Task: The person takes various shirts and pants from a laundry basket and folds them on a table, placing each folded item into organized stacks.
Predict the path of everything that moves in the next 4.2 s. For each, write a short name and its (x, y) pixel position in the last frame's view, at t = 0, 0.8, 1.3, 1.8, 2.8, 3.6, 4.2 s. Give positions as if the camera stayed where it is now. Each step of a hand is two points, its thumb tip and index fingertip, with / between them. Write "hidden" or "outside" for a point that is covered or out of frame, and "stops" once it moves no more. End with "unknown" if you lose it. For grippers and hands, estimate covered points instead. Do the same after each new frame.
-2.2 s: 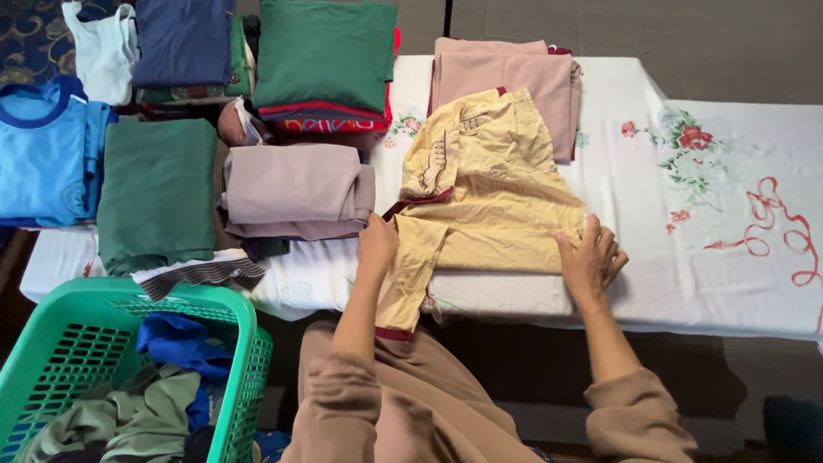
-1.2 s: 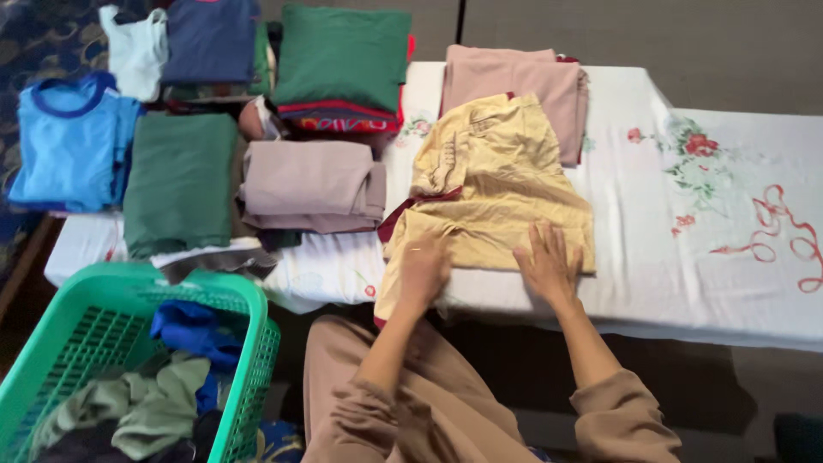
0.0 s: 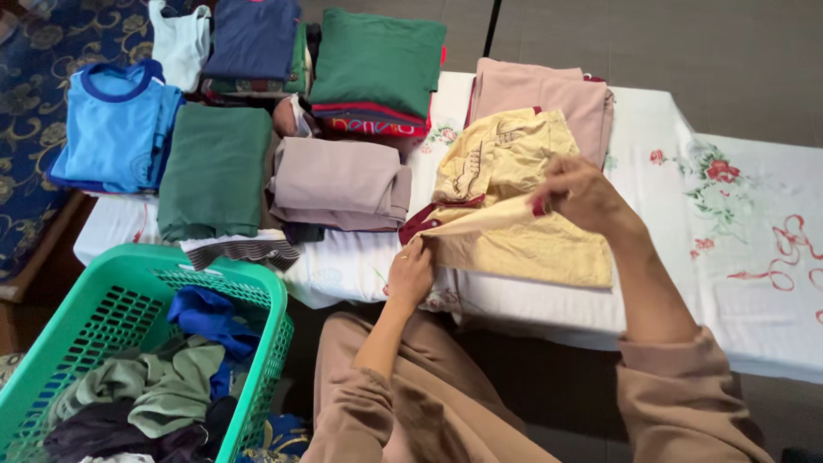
yellow shirt with maroon trim: (517, 212) (517, 202) (513, 203) (518, 209) (517, 208) (519, 234) (512, 229)
left hand: (428, 260)/(428, 249) (419, 249)/(417, 238) (422, 263)/(424, 249) (491, 256)/(488, 229) (424, 248)/(397, 234) (431, 274)/(415, 266) (458, 225)/(467, 208)
right hand: (541, 202)/(531, 202) (562, 227)/(568, 231) (580, 242)/(599, 225) (526, 259)/(540, 233) (573, 255)/(605, 248) (593, 292)/(597, 286) (560, 191)/(566, 179)

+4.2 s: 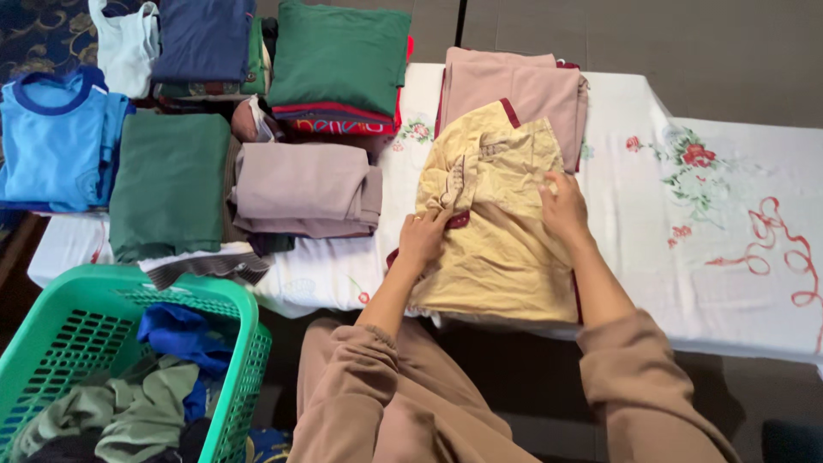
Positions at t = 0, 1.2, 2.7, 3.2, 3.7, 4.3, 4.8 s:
yellow shirt with maroon trim: (495, 231) (510, 247) (508, 249) stops
left hand: (440, 230)/(448, 212) (410, 235)/(411, 231) (435, 198)/(427, 206) (429, 187)/(412, 190) (412, 238)/(418, 225) stops
right hand: (543, 190)/(548, 178) (605, 240)/(597, 239) (571, 224)/(585, 208) (587, 216)/(598, 207) (579, 233)/(601, 230) (583, 241)/(596, 247) (590, 238)/(605, 222)

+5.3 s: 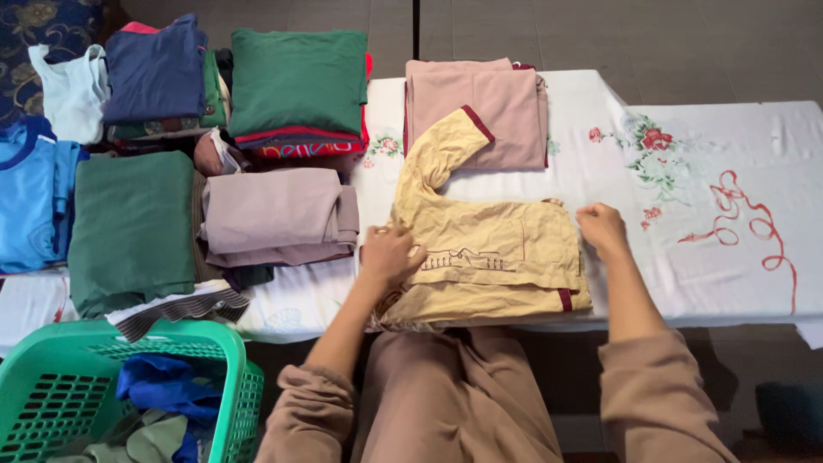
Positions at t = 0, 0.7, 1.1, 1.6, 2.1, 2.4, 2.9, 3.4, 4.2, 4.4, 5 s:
yellow shirt with maroon trim: (482, 252) (480, 241) (473, 246) (475, 240) (475, 245) (475, 245) (480, 248) (474, 242) (482, 234) (474, 251) (476, 247)
left hand: (423, 253)/(409, 248) (472, 236)/(451, 201) (405, 178)/(393, 190) (392, 206)/(389, 213) (390, 217)/(380, 205) (388, 226)/(379, 215) (447, 222)/(452, 209) (459, 223)/(442, 194) (480, 248)/(470, 216) (457, 272)/(437, 232) (443, 216)/(429, 189)
right hand: (577, 223)/(577, 213) (572, 188)/(575, 187) (551, 194)/(562, 196) (561, 195)/(582, 191) (569, 204)/(585, 193) (496, 228)/(514, 201) (467, 226)/(475, 207) (548, 196)/(538, 194) (494, 235)/(508, 206) (527, 243)/(536, 217) (534, 218)/(559, 193)

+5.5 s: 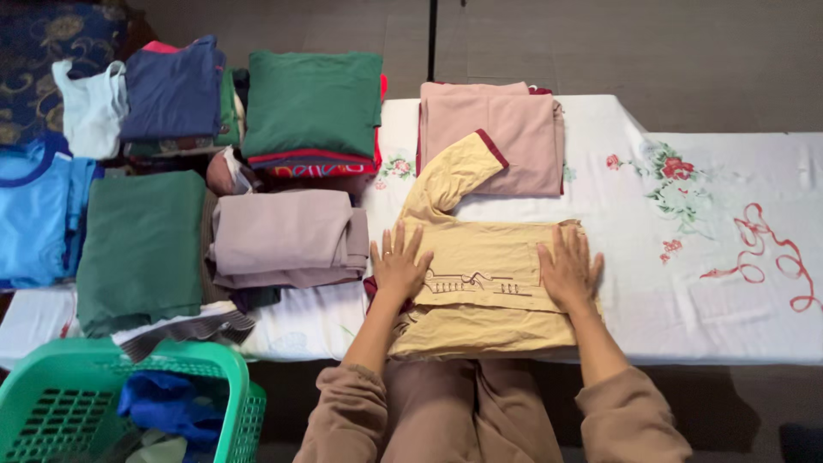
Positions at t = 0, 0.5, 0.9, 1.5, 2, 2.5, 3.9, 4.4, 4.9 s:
yellow shirt with maroon trim: (484, 280) (484, 279) (483, 280) (493, 276) (494, 277) (496, 308) (485, 311) (478, 307) (476, 307)
left hand: (428, 256)/(418, 226) (383, 261)/(377, 259) (410, 258)/(407, 247) (422, 216)/(402, 202) (428, 216)/(432, 208) (430, 282)/(410, 295) (438, 284)/(432, 252) (445, 289)/(445, 262) (427, 292)/(427, 271)
right hand: (539, 248)/(556, 224) (543, 246)/(565, 226) (539, 244)/(564, 226) (568, 236)/(571, 206) (574, 244)/(574, 238) (592, 306)/(575, 299) (573, 282)/(587, 258) (501, 289)/(517, 257) (457, 342)/(470, 348)

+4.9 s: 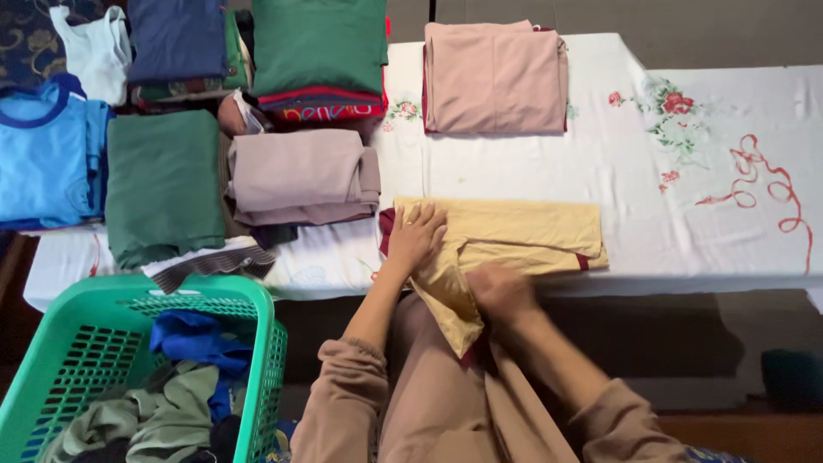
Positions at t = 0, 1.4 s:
left hand: (441, 232)/(441, 213) (449, 223)/(429, 227)
right hand: (471, 275)/(484, 282) (557, 222)/(561, 217)

